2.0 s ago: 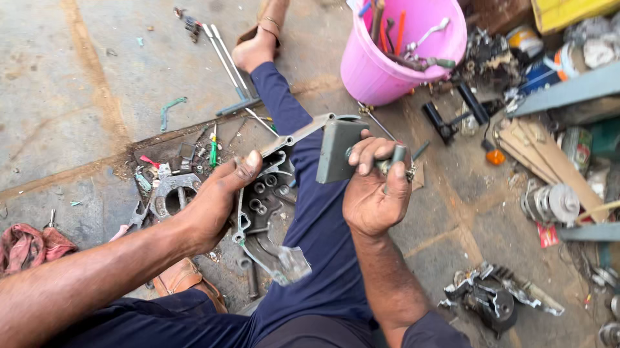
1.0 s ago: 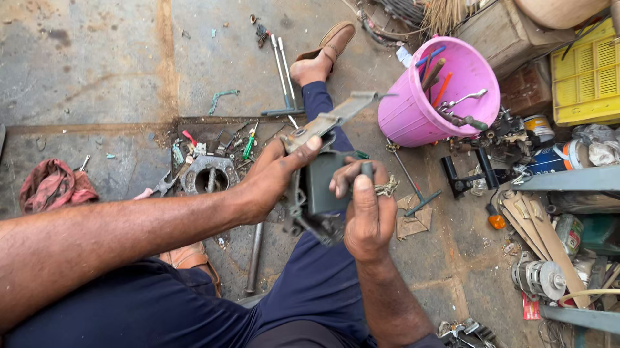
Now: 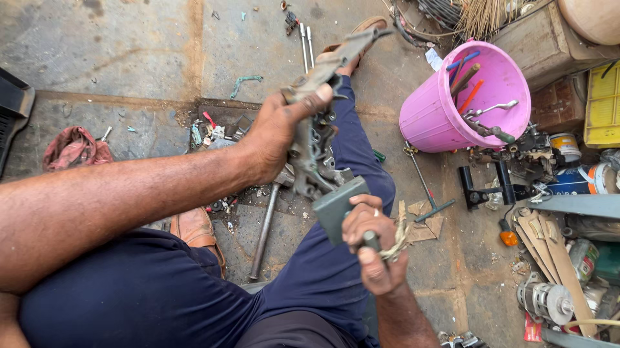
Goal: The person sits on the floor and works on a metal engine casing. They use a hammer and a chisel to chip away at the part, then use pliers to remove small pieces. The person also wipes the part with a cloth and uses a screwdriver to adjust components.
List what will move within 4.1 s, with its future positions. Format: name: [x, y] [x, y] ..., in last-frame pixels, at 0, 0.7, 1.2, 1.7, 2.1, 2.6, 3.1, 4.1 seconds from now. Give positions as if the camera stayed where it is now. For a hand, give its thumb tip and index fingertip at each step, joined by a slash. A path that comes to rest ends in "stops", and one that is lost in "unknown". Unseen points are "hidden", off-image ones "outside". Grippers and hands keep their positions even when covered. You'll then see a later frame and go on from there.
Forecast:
broken curved metal casing piece: [318, 121] [328, 111] [348, 135] [349, 196] [336, 171] [326, 145] [327, 136] [294, 66]
grey block magnet with T-handle and string: [344, 211] [333, 184] [373, 156] [415, 160] [456, 155] [457, 156] [383, 155] [321, 185]
left hand: [329, 95]/[326, 111] [304, 85]/[335, 111] [346, 226]/[330, 130] [311, 229]/[336, 181] [305, 206]/[330, 155] [308, 135]/[332, 114] [301, 112]/[317, 136] [275, 70]/[313, 90]
right hand: [362, 248]/[354, 237] [326, 236]/[330, 224] [389, 177]/[379, 169] [476, 139]/[448, 142] [527, 147]/[502, 148] [516, 163]/[502, 158] [447, 155]/[427, 152] [380, 171]/[364, 176]

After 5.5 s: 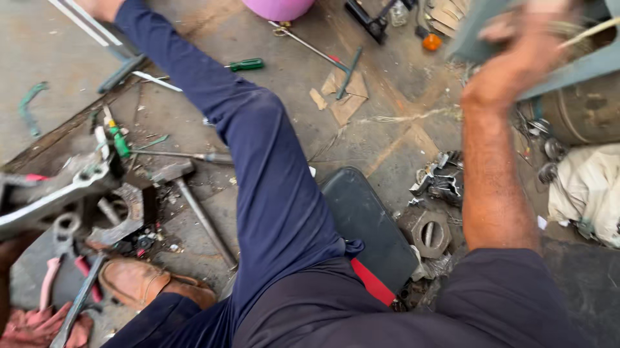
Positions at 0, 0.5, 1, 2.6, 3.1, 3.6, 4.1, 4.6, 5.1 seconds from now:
broken curved metal casing piece: [53, 198] hidden hidden [464, 189] [467, 188] [468, 196] hidden hidden hidden
grey block magnet with T-handle and string: [481, 29] [369, 159] [368, 154] stops
flat steel chisel bar: [79, 302] [79, 302] [79, 302] [79, 302] [79, 302] [79, 302] [79, 302] [100, 321] [99, 313]
right hand: [517, 25]/[498, 31] [354, 139]/[357, 147] [339, 108]/[354, 98] [467, 204]/[472, 204] [455, 212]/[467, 211] [369, 114]/[376, 92] [162, 241]/[142, 229] [174, 257]/[160, 247] [186, 263]/[174, 252]

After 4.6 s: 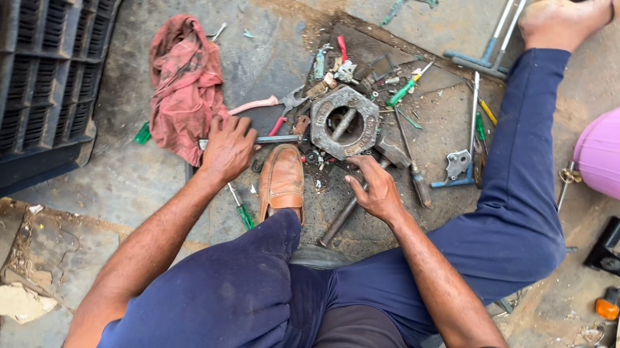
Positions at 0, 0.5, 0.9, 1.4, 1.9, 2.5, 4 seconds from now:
red cloth rag: [187, 87] [187, 87] [187, 87] [188, 105] [192, 106] [224, 123] [228, 127]
flat steel chisel bar: [260, 140] [262, 131] [265, 126] [241, 145] stops
left hand: [255, 148]/[250, 137] [258, 142]/[245, 129] [256, 140]/[244, 128] [241, 154]/[228, 138] [168, 124]/[161, 115] [255, 167]/[223, 116] [210, 107]/[223, 101]
right hand: [348, 179]/[351, 160] [345, 191]/[348, 172] [350, 190]/[354, 170] [356, 188]/[363, 170] [357, 186]/[363, 169] [277, 109]/[240, 99] [250, 108]/[256, 95]

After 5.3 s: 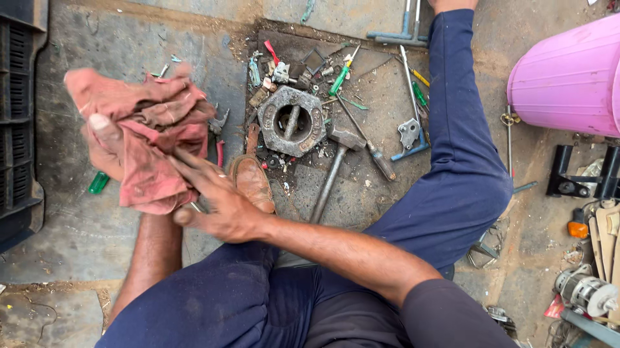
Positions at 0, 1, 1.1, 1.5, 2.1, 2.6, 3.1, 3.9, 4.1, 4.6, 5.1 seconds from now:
red cloth rag: [150, 130] [167, 133] [163, 130] [137, 134] [146, 133] [160, 131] [164, 127] [166, 125] [158, 129] [162, 128] [103, 136]
small green and yellow screwdriver: [343, 73] [343, 73] [343, 73] [343, 73] [343, 73] [343, 73] [353, 56] [403, 85] stops
long screwdriver with worn dark handle: [366, 141] [366, 141] [366, 141] [366, 141] [381, 126] [378, 124] [378, 121] [378, 116] [376, 123] [370, 125] [363, 122]
left hand: [125, 118]/[136, 118] [163, 106]/[152, 119] [133, 111]/[153, 119] [74, 125]/[84, 135] [115, 124]/[111, 130] [157, 133]/[146, 138] [198, 146]/[188, 154] [180, 157]/[171, 161] [189, 166]/[172, 153] [207, 175]/[189, 150] [63, 172]/[23, 167]
right hand: [179, 211]/[175, 153] [179, 184]/[171, 171] [182, 185]/[177, 175] [209, 180]/[206, 177] [380, 136]/[379, 130] [365, 122]/[366, 115] [343, 65]/[355, 71] [369, 143]/[376, 131] [362, 171]/[365, 157] [358, 153]/[363, 141] [356, 152]/[361, 141]

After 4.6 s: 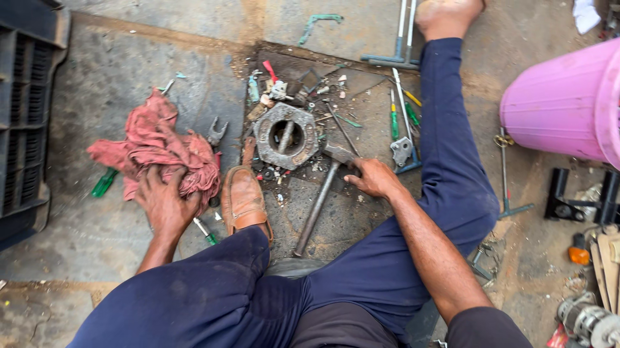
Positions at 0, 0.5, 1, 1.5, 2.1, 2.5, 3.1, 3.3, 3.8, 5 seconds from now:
red cloth rag: [160, 150] [100, 157] outside [40, 166] [139, 150] [128, 176] stops
long screwdriver with worn dark handle: [356, 152] [349, 150] [346, 145] [347, 145] [352, 147] [349, 151] [342, 144] [342, 143] [343, 143] [350, 156]
engine crankcase half with long stud: hidden hidden hidden hidden hidden outside outside outside outside [213, 34]
left hand: [199, 196]/[183, 171] [59, 189]/[22, 184] outside outside [177, 190]/[128, 163] [98, 217]/[53, 204] outside outside outside [171, 143]/[183, 149]
right hand: [347, 178]/[353, 167] [345, 177]/[351, 167] [344, 174]/[350, 162] [345, 174]/[351, 162] [346, 173]/[350, 162] [348, 172]/[353, 160] [342, 166]/[347, 154] [342, 166]/[347, 154] [344, 165]/[348, 152] [347, 181]/[352, 169]

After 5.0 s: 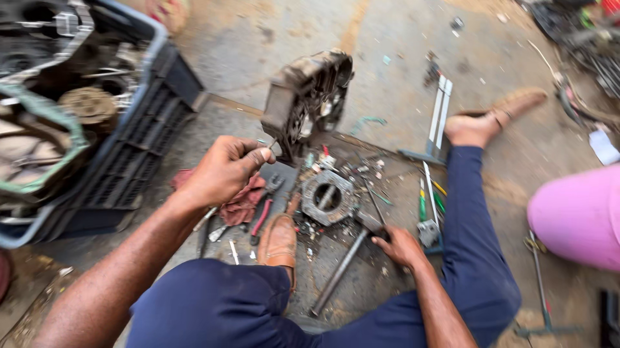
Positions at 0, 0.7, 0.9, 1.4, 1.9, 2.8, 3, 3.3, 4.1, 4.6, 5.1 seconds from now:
engine crankcase half with long stud: [308, 102] [316, 186] [319, 178] [317, 180] [316, 191] [311, 187] [312, 192] [312, 187] [325, 180] [321, 185] [322, 185]
left hand: [267, 153]/[270, 162] [280, 230]/[277, 225] [302, 232]/[297, 230] [328, 247]/[329, 242] [290, 170]/[275, 160] [278, 156]/[275, 159] [281, 164]/[275, 165] [285, 154]/[272, 155] [303, 150]/[280, 161] [296, 151]/[280, 163] [291, 157]/[283, 161]
right hand: [375, 240]/[380, 232] [372, 249]/[380, 241] [371, 249]/[377, 241] [340, 252]/[332, 251] [368, 236]/[371, 235] [373, 225]/[378, 228] [373, 230]/[377, 235] [371, 227]/[377, 234] [363, 235]/[373, 239] [357, 239]/[369, 243] [358, 235]/[368, 245]

